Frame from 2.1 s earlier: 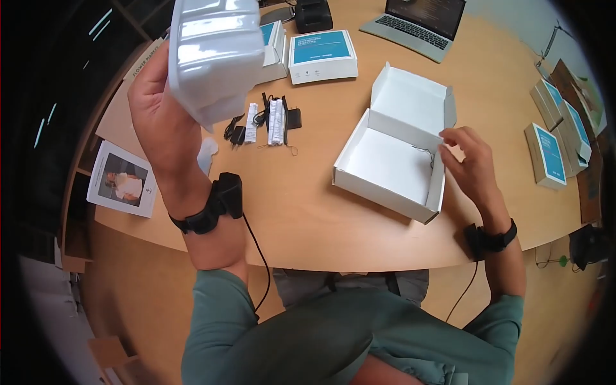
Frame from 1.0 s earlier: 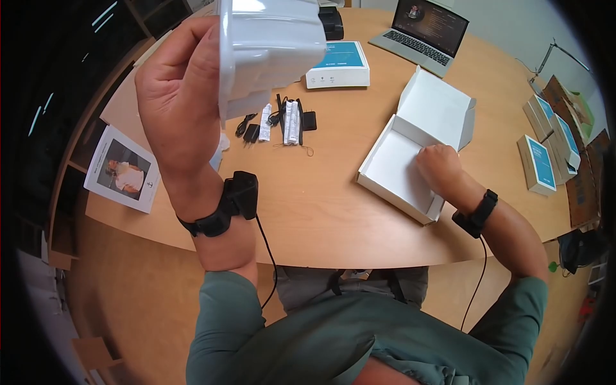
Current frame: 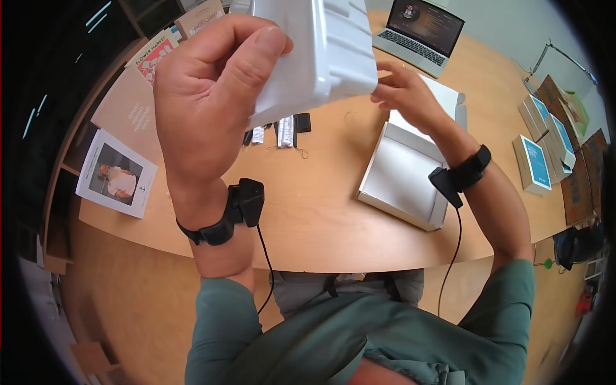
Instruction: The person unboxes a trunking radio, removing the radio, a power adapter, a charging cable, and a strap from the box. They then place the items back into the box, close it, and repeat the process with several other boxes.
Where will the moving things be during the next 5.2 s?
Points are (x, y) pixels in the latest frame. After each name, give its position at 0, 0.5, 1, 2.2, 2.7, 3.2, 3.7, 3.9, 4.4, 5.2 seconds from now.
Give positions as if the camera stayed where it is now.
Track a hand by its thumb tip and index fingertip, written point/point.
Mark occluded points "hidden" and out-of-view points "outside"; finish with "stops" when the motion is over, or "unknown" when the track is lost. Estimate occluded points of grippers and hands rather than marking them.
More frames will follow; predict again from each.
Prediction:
white plastic insert tray: (313, 53) (414, 106) (437, 177) (426, 182) (426, 182) hidden hidden hidden hidden hidden
white and teal cardboard box: (404, 175) (404, 175) (441, 169) (428, 169) (430, 171) (431, 181) (432, 183) (431, 181) (427, 182) (450, 131)
thin wire twist tie: (348, 118) (348, 118) (348, 118) (348, 118) (348, 118) (375, 107) (395, 98) (401, 96) (409, 84) (409, 84)
left hand: (275, 33)/(282, 43) (416, 139)/(411, 133) (436, 198)/(427, 192) (379, 111)/(381, 107) (397, 150)/(401, 128) (335, 118)/(343, 105) (348, 106)/(343, 105) (400, 94)/(397, 93) (418, 157)/(420, 131) (411, 140)/(426, 108)
right hand: (372, 84)/(369, 76) (478, 130)/(482, 122) (466, 132)/(458, 125) (458, 167)/(446, 140) (456, 164)/(445, 144) (453, 161)/(442, 146) (452, 161)/(441, 149) (451, 161)/(441, 148) (450, 155)/(441, 147) (462, 158)/(462, 122)

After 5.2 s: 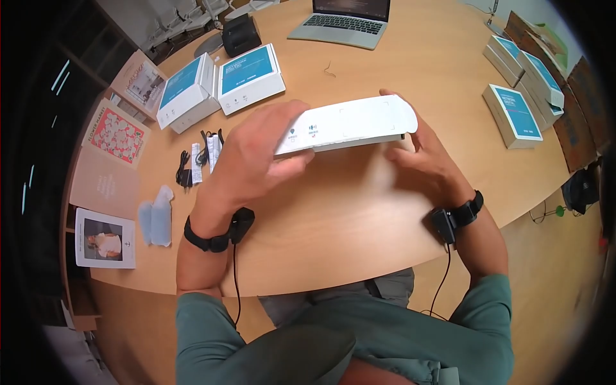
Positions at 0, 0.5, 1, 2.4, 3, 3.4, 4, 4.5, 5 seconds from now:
white and teal cardboard box: (346, 125) (305, 150) (312, 143) (330, 134) (345, 127) (426, 71) (525, 115) stops
left hand: (301, 153)/(306, 109) (343, 196)/(354, 185) (346, 183)/(376, 164) (273, 145)/(277, 114) (323, 176)/(314, 133) (332, 200)/(336, 155) (335, 193)/(338, 164) (337, 192)/(337, 164) (248, 106)/(248, 73)
right hand: (389, 147)/(384, 99) (365, 186)/(362, 142) (377, 172)/(371, 141) (393, 157)/(385, 115) (386, 131)/(377, 109) (474, 80)/(474, 69) (552, 132)/(547, 132) (458, 107)/(450, 91) (382, 147)/(372, 144)

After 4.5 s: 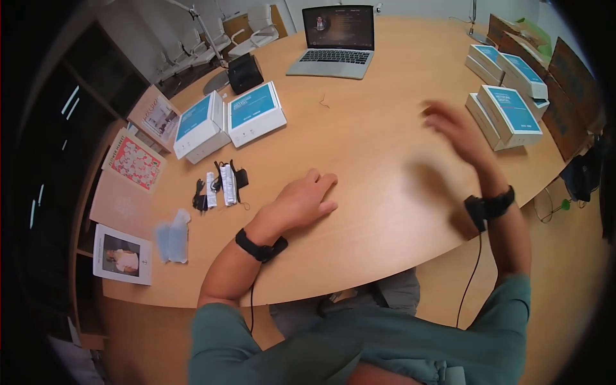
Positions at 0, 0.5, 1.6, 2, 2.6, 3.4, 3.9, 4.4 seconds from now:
white and teal cardboard box: (255, 113) (259, 107) (324, 206) (322, 199) stops
coiled black charging cable: hidden hidden hidden (309, 178) (321, 174) (219, 180) stops
long white wrapped packet: hidden hidden hidden (298, 180) (298, 180) (298, 180) (311, 175) (213, 174)
left hand: (334, 207)/(333, 183) (255, 138)/(253, 109) (297, 171)/(302, 152) (238, 123)/(235, 113) (313, 179)/(311, 173) (214, 174)/(209, 175) (300, 182)/(295, 180) (203, 189)/(201, 191)
right hand: (430, 119)/(423, 107) (369, 164)/(362, 163) (366, 197)/(345, 149) (359, 191)/(342, 164) (355, 188)/(345, 142) stops

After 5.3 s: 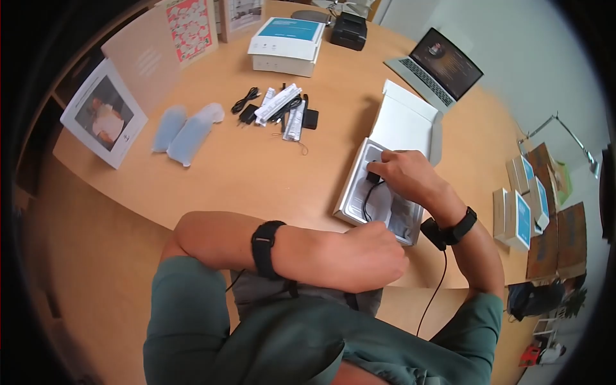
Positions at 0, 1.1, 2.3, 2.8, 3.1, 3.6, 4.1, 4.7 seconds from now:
black power adapter: (373, 175) (324, 123) stops
radio in a translucent bag: (405, 216) (405, 216) (405, 216) (405, 216) (405, 216) (407, 214) (421, 218) (226, 151)
left hand: (369, 269)/(374, 266) (372, 271)/(363, 269) (381, 171)/(375, 164) (283, 89)/(270, 87) (378, 162)/(383, 149) (406, 214)/(409, 192) (414, 234)/(431, 199) (233, 146)/(232, 129)
right hand: (387, 172)/(378, 170) (319, 117)/(328, 107) (396, 175)/(396, 163) (433, 176)/(433, 170) (429, 182)/(429, 166) (429, 179)/(425, 166) stops

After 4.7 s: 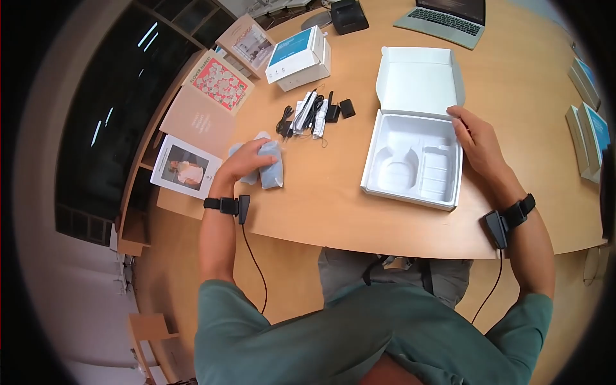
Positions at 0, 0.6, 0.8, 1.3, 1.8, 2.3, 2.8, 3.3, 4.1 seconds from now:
white and teal cardboard box: (414, 154) (414, 154) (416, 153) (416, 155) (415, 152) (415, 168) (415, 155) (411, 139) (430, 110)
radio in a translucent bag: (270, 165) (277, 146) (268, 155) stops
left hand: (274, 159)/(275, 147) (281, 155)/(277, 132) (338, 134)/(336, 112) (371, 87)/(378, 79) (374, 119)/(373, 93) (372, 127)/(381, 113) (389, 126)/(384, 114) (388, 99)/(395, 94) (414, 137)/(440, 123)
right hand: (456, 121)/(450, 111) (455, 123)/(455, 95) (455, 121)/(468, 87) (451, 123)/(452, 98) (461, 137)/(446, 109) (460, 128)/(448, 113) (455, 124)/(454, 123) (450, 144)/(445, 104) (455, 137)/(456, 92)

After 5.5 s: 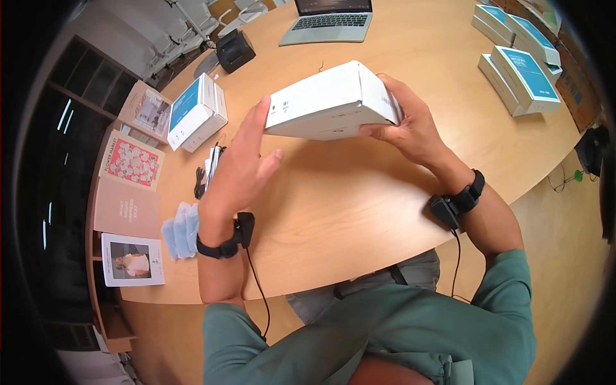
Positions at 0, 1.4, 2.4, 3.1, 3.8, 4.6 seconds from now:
white and teal cardboard box: (332, 102) (474, 86) stops
white and teal cardboard box: (191, 108) (191, 108) (191, 108) (191, 108) (201, 102) (338, 151)
left hand: (272, 144)/(265, 96) (316, 191)/(320, 168) (176, 125)/(166, 120) (177, 145)/(177, 146) (180, 122)/(184, 122) (294, 204)/(302, 176)
right hand: (362, 129)/(367, 79) (448, 96)/(440, 69) (351, 149)/(351, 143) (353, 144)/(351, 142) (353, 142)/(351, 140) (362, 102)/(356, 101)

